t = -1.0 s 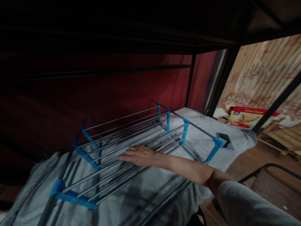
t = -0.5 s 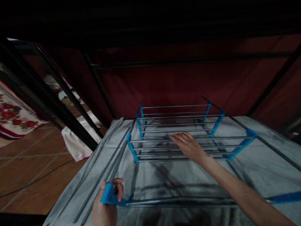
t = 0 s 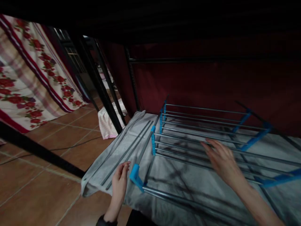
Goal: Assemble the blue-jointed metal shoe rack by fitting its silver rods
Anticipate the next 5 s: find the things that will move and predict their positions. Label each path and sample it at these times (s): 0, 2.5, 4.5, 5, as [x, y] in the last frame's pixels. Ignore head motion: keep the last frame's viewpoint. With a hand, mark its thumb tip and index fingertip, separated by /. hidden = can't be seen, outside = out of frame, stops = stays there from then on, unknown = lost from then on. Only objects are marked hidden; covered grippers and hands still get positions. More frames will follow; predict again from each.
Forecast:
silver metal rod: [126, 153] [211, 210] [193, 186] [212, 190]
left hand: [128, 165]/[130, 165] [178, 222]/[182, 218] [160, 188]/[169, 179] unknown
right hand: [210, 154]/[202, 144] [198, 220]/[191, 204] [175, 187]/[169, 175] [205, 196]/[197, 180]

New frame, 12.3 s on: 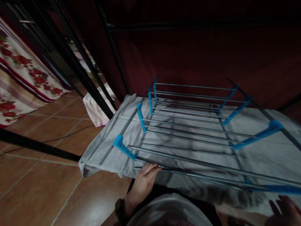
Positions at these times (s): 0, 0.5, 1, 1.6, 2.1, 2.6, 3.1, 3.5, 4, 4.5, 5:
blue-jointed metal shoe rack: [193, 135] [193, 135] [193, 134] [189, 132] [188, 132] [186, 130] [187, 131] [189, 130] stops
silver metal rod: [202, 163] [202, 163] [198, 161] [189, 164] [188, 161] [187, 162] [188, 162] [195, 162] stops
left hand: [155, 172]/[162, 170] [139, 170]/[145, 164] [112, 146]/[125, 141] [114, 145]/[126, 140] [114, 146]/[125, 141] [115, 146]/[126, 140] [114, 147]/[128, 141] [114, 152]/[116, 150] [148, 172]/[149, 168] [145, 171]/[152, 166] [143, 171]/[148, 167]

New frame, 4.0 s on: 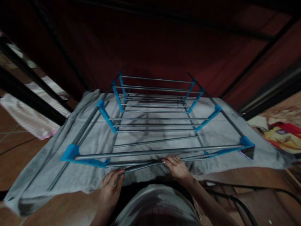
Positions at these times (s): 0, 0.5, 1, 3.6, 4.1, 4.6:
silver metal rod: [156, 141] [156, 141] [158, 141] [173, 141] [177, 119] [173, 114]
left hand: [122, 176]/[124, 172] [119, 176]/[127, 168] [116, 178]/[121, 171] [73, 165]/[72, 160] stops
right hand: [169, 165]/[162, 161] [166, 165]/[162, 161] [167, 145]/[162, 141] [206, 153]/[200, 141] [181, 123]/[176, 117] [172, 119]/[167, 114]

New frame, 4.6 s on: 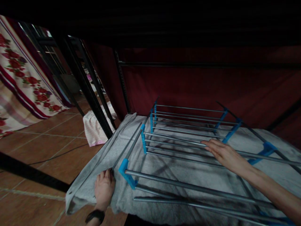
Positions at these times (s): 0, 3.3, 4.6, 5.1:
silver metal rod: [212, 146] [185, 146] [194, 144] [200, 143]
left hand: [111, 175]/[110, 171] [147, 145]/[147, 142] [156, 142]/[163, 139] unknown
right hand: [207, 149]/[200, 143] [194, 148]/[183, 146] [203, 145]/[196, 145] [209, 146]/[202, 140]

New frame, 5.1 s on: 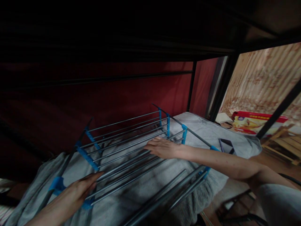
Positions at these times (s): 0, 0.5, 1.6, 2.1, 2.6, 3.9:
blue-jointed metal shoe rack: [139, 157] [139, 157] [139, 157] [139, 157] [139, 157] [135, 167]
silver metal rod: [143, 155] hidden [144, 154] [148, 152] [149, 152] [149, 149]
right hand: [150, 154]/[145, 151] [175, 137]/[171, 134] [157, 149]/[153, 152] [157, 150]/[153, 151] [157, 150]/[154, 151] [160, 149]/[155, 147]

